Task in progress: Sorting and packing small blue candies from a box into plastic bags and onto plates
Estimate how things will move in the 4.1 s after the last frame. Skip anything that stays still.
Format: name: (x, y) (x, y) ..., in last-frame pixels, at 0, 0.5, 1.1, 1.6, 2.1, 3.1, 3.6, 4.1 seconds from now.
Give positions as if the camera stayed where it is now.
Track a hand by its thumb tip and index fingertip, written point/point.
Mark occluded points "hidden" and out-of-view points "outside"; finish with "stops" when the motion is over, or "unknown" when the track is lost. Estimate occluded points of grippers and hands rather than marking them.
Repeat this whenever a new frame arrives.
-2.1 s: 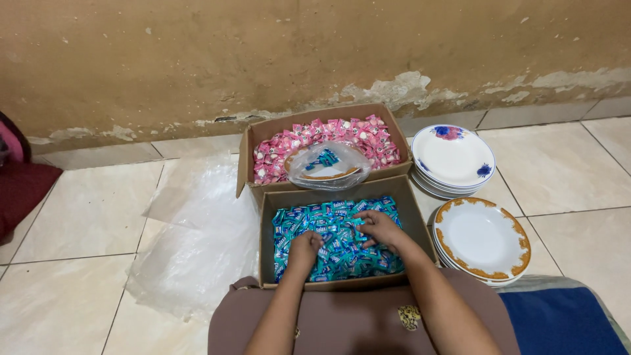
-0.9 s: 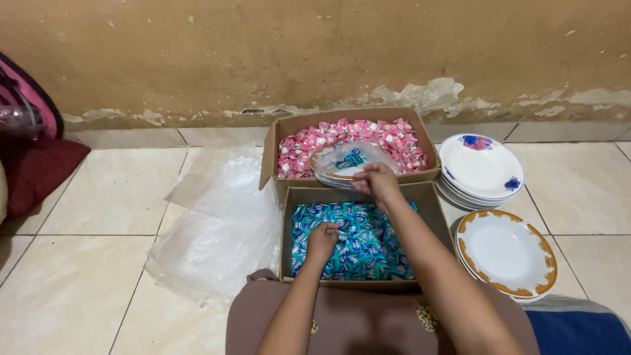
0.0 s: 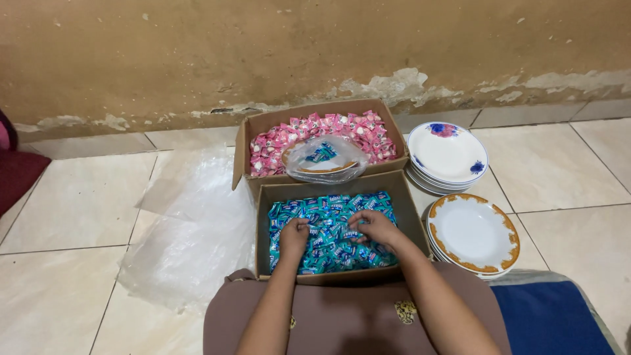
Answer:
blue wrapped candies: (309, 229) (313, 228) (325, 183) hidden hidden hidden hidden hidden
blue wrapped candies: (352, 232) (356, 225) (357, 215) (364, 208) (360, 219) (355, 184) hidden hidden
left hand: (306, 227)/(307, 223) (309, 228)/(311, 223) (316, 186)/(316, 183) (315, 207)/(320, 199) (324, 265)/(320, 253) (312, 224)/(307, 215) (313, 225)/(311, 217) (308, 226)/(306, 221)
right hand: (358, 228)/(349, 221) (363, 221)/(354, 205) (361, 216)/(355, 205) (367, 208)/(360, 197) (360, 209)/(358, 204) (357, 183)/(356, 171) (342, 154)/(340, 153) (349, 264)/(344, 243)

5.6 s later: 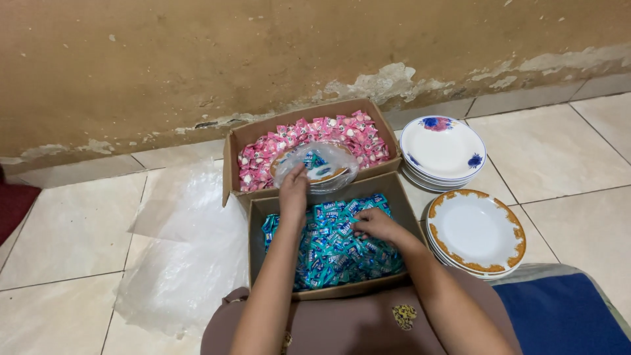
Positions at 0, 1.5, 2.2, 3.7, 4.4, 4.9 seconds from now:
left hand: (303, 176)/(301, 165) (290, 228)/(290, 227) (294, 228)/(302, 235) (301, 242)/(300, 239) (302, 178)/(298, 168) (329, 273)/(319, 249)
right hand: (353, 228)/(351, 226) (354, 220)/(352, 209) (330, 175)/(332, 164) (358, 228)/(351, 218) (358, 220)/(353, 208) (355, 222)/(349, 212)

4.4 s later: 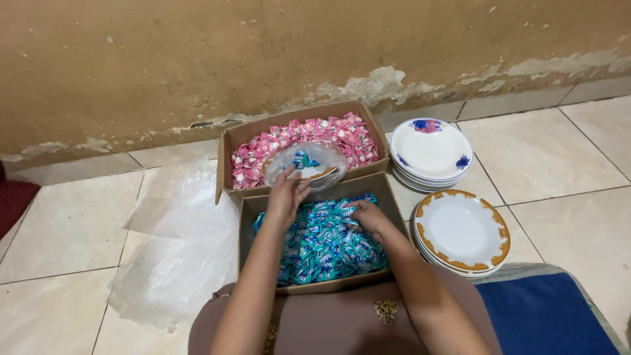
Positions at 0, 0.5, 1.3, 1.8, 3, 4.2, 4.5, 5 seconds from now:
blue wrapped candies: (349, 218) (346, 221) (345, 221) (330, 172) hidden hidden hidden hidden
blue wrapped candies: hidden hidden (291, 240) (292, 234) (292, 233) (292, 231) (296, 207) hidden
blue wrapped candies: hidden hidden hidden hidden (333, 227) (334, 245) (336, 237) (335, 233)
left hand: (295, 176)/(291, 166) (322, 270)/(313, 247) (287, 232)/(284, 225) (292, 234)/(286, 221) (292, 236)/(285, 222) (294, 233)/(289, 223) (294, 208)/(290, 202) (294, 201)/(297, 190)
right hand: (350, 218)/(346, 206) (347, 220)/(342, 210) (349, 222)/(343, 212) (331, 174)/(332, 160) (335, 228)/(335, 219) (328, 238)/(326, 234) (328, 230)/(328, 221) (331, 224)/(329, 216)

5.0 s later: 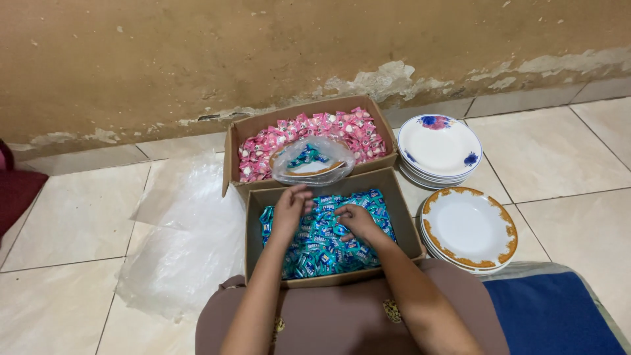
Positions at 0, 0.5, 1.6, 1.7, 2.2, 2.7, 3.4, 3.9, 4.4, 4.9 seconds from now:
blue wrapped candies: (341, 229) (342, 229) (337, 235) (338, 233) (350, 215) hidden hidden hidden hidden hidden
left hand: (301, 196)/(304, 185) (311, 243)/(318, 236) (310, 262)/(308, 257) (309, 261)/(308, 257) (311, 236)/(311, 241) (305, 243)/(307, 228) (307, 239)/(308, 230) (301, 240)/(303, 222) (299, 236)/(295, 220) (305, 166)/(287, 149)
right hand: (337, 219)/(335, 212) (340, 221)/(338, 214) (331, 226)/(330, 218) (332, 228)/(331, 219) (351, 207)/(351, 202) (329, 170)/(328, 164) (330, 238)/(328, 230) (344, 211)/(340, 197) (360, 246)/(353, 245) (359, 242)/(354, 236)

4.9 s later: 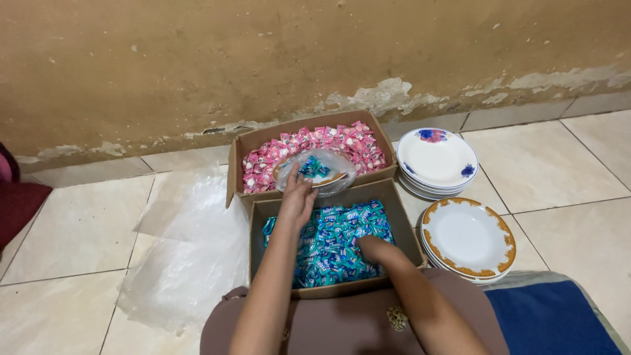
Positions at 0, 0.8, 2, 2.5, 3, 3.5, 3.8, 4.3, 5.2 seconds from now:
blue wrapped candies: hidden hidden (304, 242) (304, 244) (302, 246) (303, 244) (299, 240) (310, 202) hidden
left hand: (311, 180)/(294, 163) (316, 252)/(320, 242) (311, 243)/(308, 236) (308, 246)/(307, 237) (307, 247)/(306, 238) (310, 244)/(305, 235) (302, 244)/(296, 233) (302, 200)/(305, 195) (331, 275)/(327, 266)
right hand: (363, 255)/(358, 249) (366, 255)/(359, 246) (329, 177)/(332, 168) (358, 245)/(364, 230) (348, 265)/(343, 263) (352, 229)/(351, 212) (358, 229)/(354, 214) (358, 226)/(352, 213) (355, 230)/(350, 220)

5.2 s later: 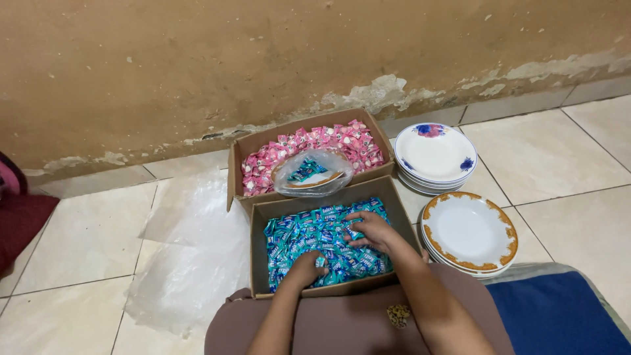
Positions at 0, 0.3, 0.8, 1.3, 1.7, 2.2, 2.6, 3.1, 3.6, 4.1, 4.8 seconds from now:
blue wrapped candies: (353, 232) (355, 230) (362, 212) (342, 190) hidden hidden hidden hidden hidden hidden hidden
blue wrapped candies: (320, 261) (297, 243) (300, 240) (303, 241) (302, 240) (300, 243) (299, 243) (307, 241) hidden hidden hidden
blue wrapped candies: hidden hidden hidden hidden hidden (328, 270) (342, 232) (344, 233) (343, 233) stops
left hand: (329, 273)/(326, 265) (301, 240)/(295, 231) (299, 243)/(289, 230) (302, 240)/(294, 228) (302, 240)/(295, 229) (301, 242)/(294, 229) (299, 242)/(294, 230) (298, 238)/(300, 230) (295, 165)/(293, 167) (324, 274)/(322, 264) (291, 244)/(290, 232)
right hand: (350, 228)/(346, 218) (353, 222)/(348, 215) (367, 222)/(365, 200) (349, 186)/(343, 180) (339, 196)/(341, 186) (329, 283)/(319, 271) (348, 239)/(334, 224) (349, 240)/(336, 218) (345, 237)/(330, 222) (339, 242)/(328, 223) (340, 233)/(334, 218)

